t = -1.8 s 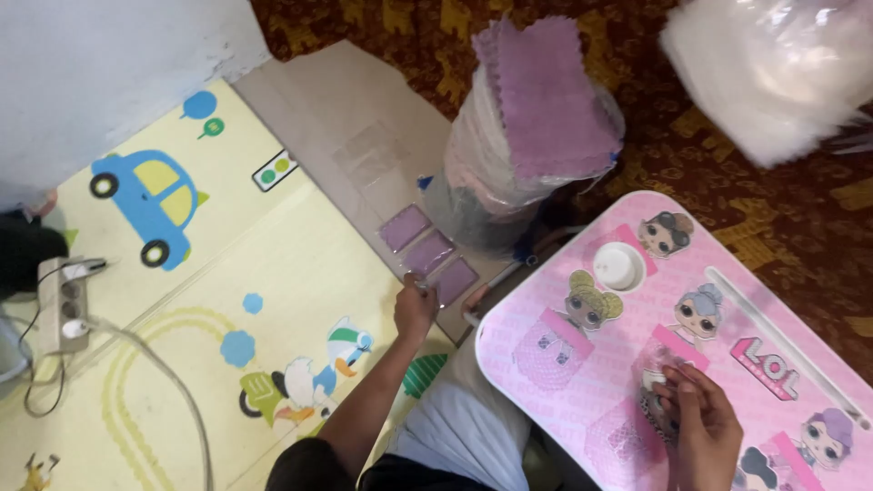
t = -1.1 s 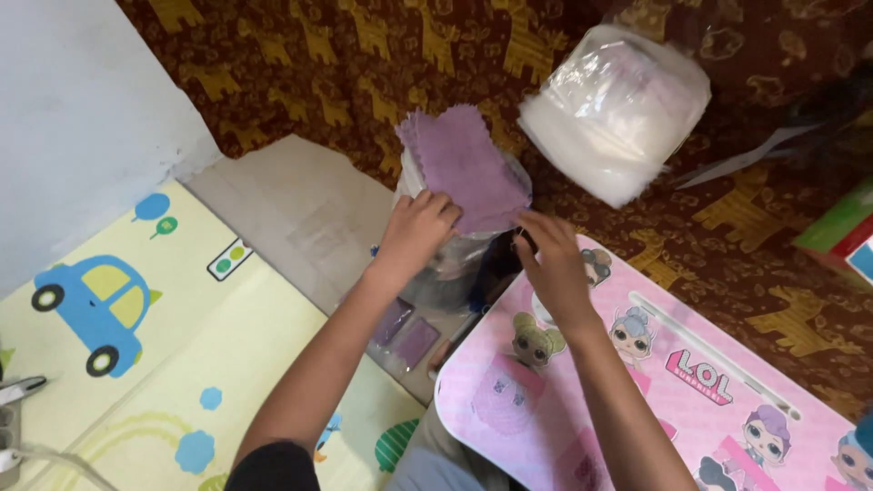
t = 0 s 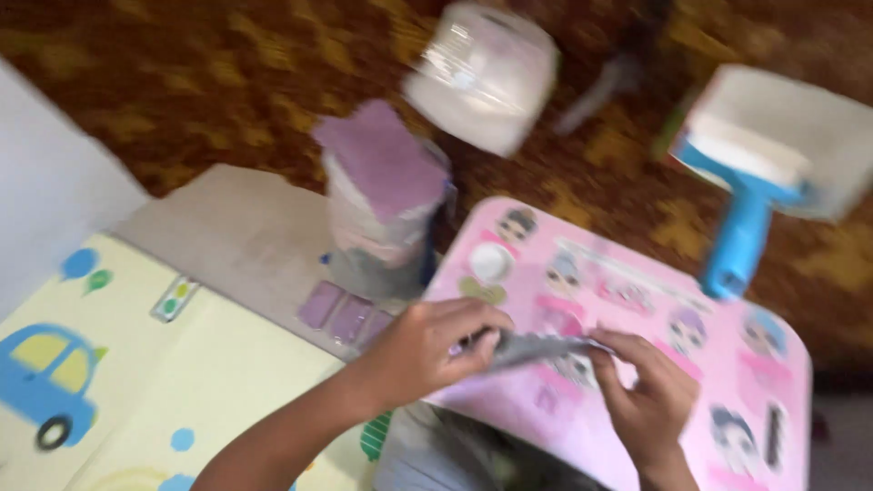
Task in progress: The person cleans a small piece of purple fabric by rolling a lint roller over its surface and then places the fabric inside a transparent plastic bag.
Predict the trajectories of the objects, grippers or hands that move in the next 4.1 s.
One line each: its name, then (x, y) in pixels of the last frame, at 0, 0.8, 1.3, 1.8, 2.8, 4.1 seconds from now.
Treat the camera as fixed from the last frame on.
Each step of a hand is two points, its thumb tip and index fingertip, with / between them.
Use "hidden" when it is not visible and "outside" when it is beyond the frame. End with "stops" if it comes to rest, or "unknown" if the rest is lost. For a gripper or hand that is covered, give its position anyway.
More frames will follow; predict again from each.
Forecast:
purple and grey fabric piece: (539, 349) (590, 384) (597, 363) stops
blue lint roller: (743, 198) (743, 198) (743, 198) (743, 198) (669, 387) (653, 438)
left hand: (494, 334)/(506, 336) (571, 372)/(587, 331) (583, 347)/(595, 312) (580, 343)/(594, 303) stops
right hand: (595, 349)/(596, 340) (627, 372)/(631, 349) (633, 351)/(643, 326) (777, 279)/(789, 227) (678, 441)/(680, 406) (658, 483)/(657, 453)

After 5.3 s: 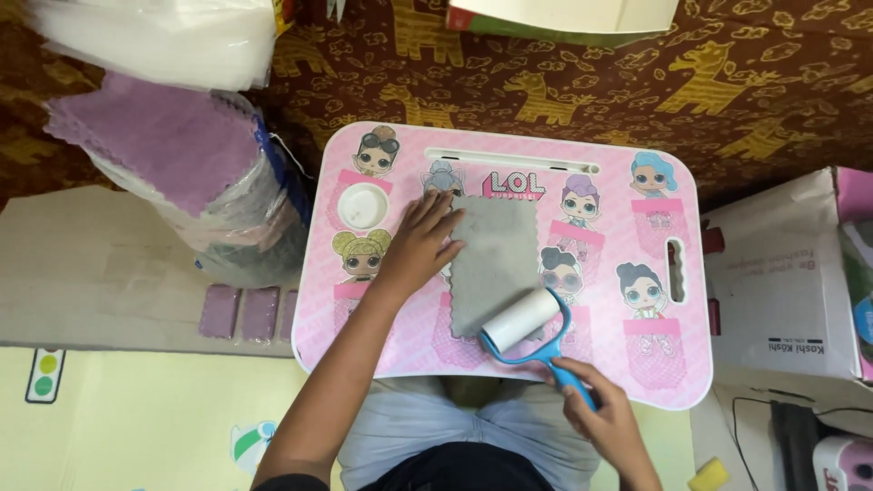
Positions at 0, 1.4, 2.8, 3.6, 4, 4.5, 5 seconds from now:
blue lint roller: (542, 349) (525, 330) (486, 283) (508, 290) (490, 234) (533, 366) (524, 220)
left hand: (461, 243)/(462, 213) (461, 241)/(463, 215) (446, 230)/(457, 216) (448, 227)/(452, 205) (416, 223)/(440, 193) (460, 243)/(460, 218) (460, 242)/(458, 217)
right hand: (565, 386)/(553, 363) (525, 370)/(526, 347) (510, 304)/(494, 291) (520, 319)/(518, 299) (502, 256)/(495, 240) (539, 411)/(539, 378) (529, 245)/(527, 222)

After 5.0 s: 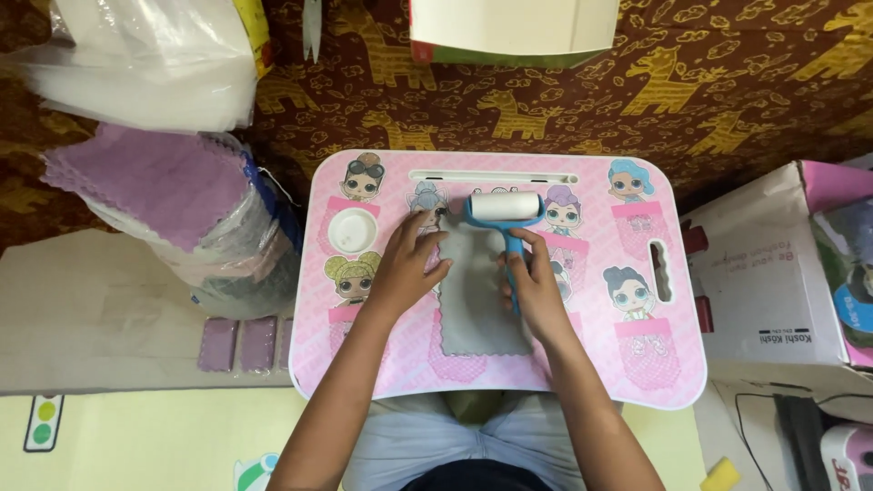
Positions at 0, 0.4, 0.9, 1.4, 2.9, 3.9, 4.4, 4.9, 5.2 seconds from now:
blue lint roller: (509, 232) (541, 352) (486, 269) (500, 300) (534, 331) (502, 318) (488, 305) (504, 319) (489, 246)
left hand: (448, 258)/(445, 234) (449, 260)/(444, 237) (427, 245)/(437, 224) (440, 253)/(445, 230) (447, 262)/(444, 235) (437, 248)/(436, 237) (438, 251)/(441, 236) (444, 256)/(439, 239) (432, 249)/(436, 224)
right hand: (513, 255)/(510, 234) (562, 391)/(551, 365) (503, 292)/(493, 273) (521, 329)/(511, 311) (581, 346)/(552, 337) (529, 342)/(513, 326) (514, 330)/(502, 316) (510, 354)/(505, 338) (494, 270)/(490, 255)

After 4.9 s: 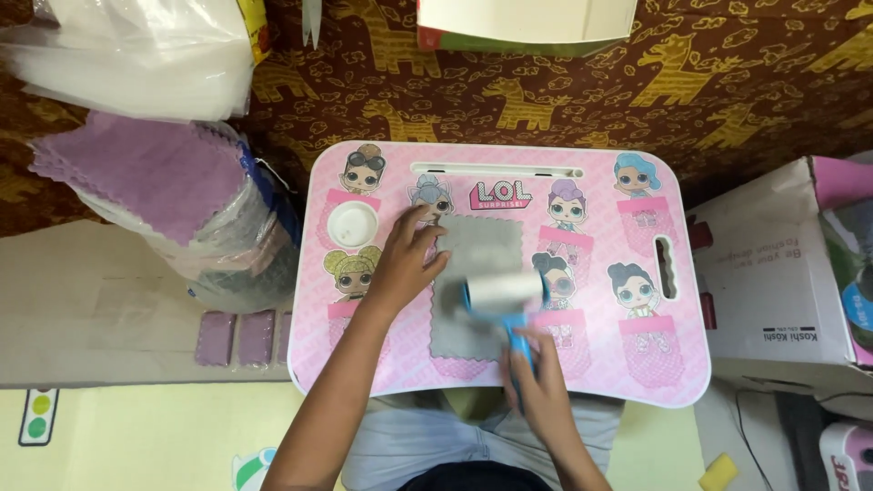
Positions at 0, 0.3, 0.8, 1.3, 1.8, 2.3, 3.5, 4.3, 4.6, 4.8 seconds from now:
purple and grey fabric piece: (475, 286) (475, 286) (475, 286) (475, 286) (475, 286) (475, 286) (482, 292) (500, 284) (501, 297) (500, 301)
blue lint roller: (510, 316) (494, 240) (535, 374) (613, 227) (555, 49) (537, 62) (541, 84) stops
left hand: (447, 251)/(442, 233) (435, 243)/(440, 217) (437, 243)/(445, 225) (439, 244)/(446, 226) (435, 251)/(444, 236) (434, 250)/(446, 235) (446, 235)/(447, 212) (462, 234)/(465, 232) (464, 313)/(465, 314) (467, 332)/(467, 332)
right hand: (515, 351)/(510, 335) (499, 266)/(495, 250) (551, 417)/(545, 392) (603, 315)/(606, 268) (540, 125)/(534, 42) (554, 80)/outside (523, 235)/(519, 221) (547, 237)/(544, 231) (551, 307)/(551, 305) (551, 325)/(549, 322)

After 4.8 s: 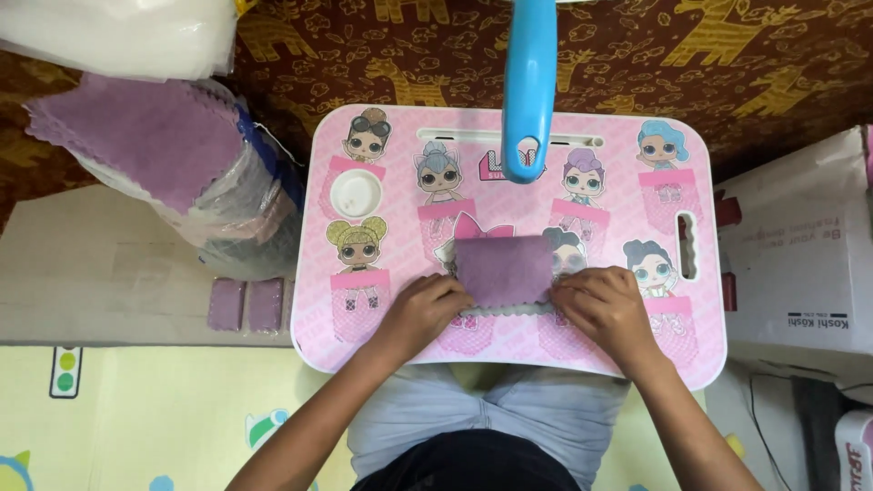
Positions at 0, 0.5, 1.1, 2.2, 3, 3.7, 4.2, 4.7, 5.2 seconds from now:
blue lint roller: (531, 61) (531, 61) (531, 61) (531, 61) (589, 235) (543, 295) (535, 271) (543, 295) (539, 297)
left hand: (467, 304)/(467, 304) (467, 311)/(464, 315) (459, 253)/(467, 246) (476, 275)/(467, 233) (475, 286)/(469, 227) (473, 283)/(472, 230) (471, 282)/(466, 224) (464, 270)/(470, 220) (465, 262)/(469, 219)
right hand: (556, 300)/(553, 297) (554, 308)/(553, 307) (492, 331)/(486, 322) (542, 21)/outside (603, 305)/(594, 255) (554, 334)/(546, 307) (550, 313)/(541, 283) (583, 318)/(555, 298) (573, 331)/(549, 304)

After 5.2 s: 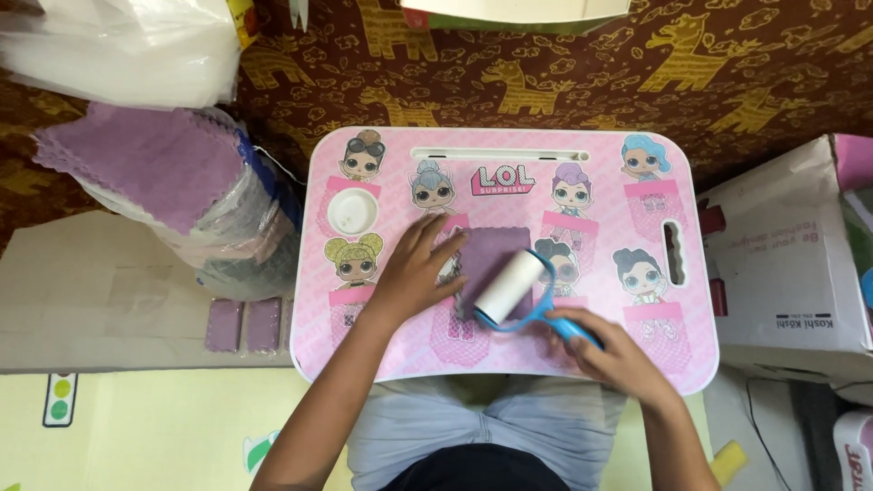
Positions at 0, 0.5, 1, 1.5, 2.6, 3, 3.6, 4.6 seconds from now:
blue lint roller: (536, 308) (525, 295) (522, 295) (524, 293) (507, 283) (544, 323) (505, 254) (526, 272)
left hand: (463, 277)/(465, 235) (456, 279)/(450, 216) (456, 284)/(462, 220) (464, 290)/(465, 238) (449, 279)/(464, 235) (466, 290)/(465, 237) (467, 298)/(437, 210) (470, 298)/(471, 235)
right hand: (571, 341)/(546, 315) (542, 328)/(531, 305) (535, 333)/(526, 307) (527, 332)/(527, 306) (552, 300)/(524, 284) (574, 354)/(554, 331) (518, 284)/(509, 262) (530, 308)/(526, 284)

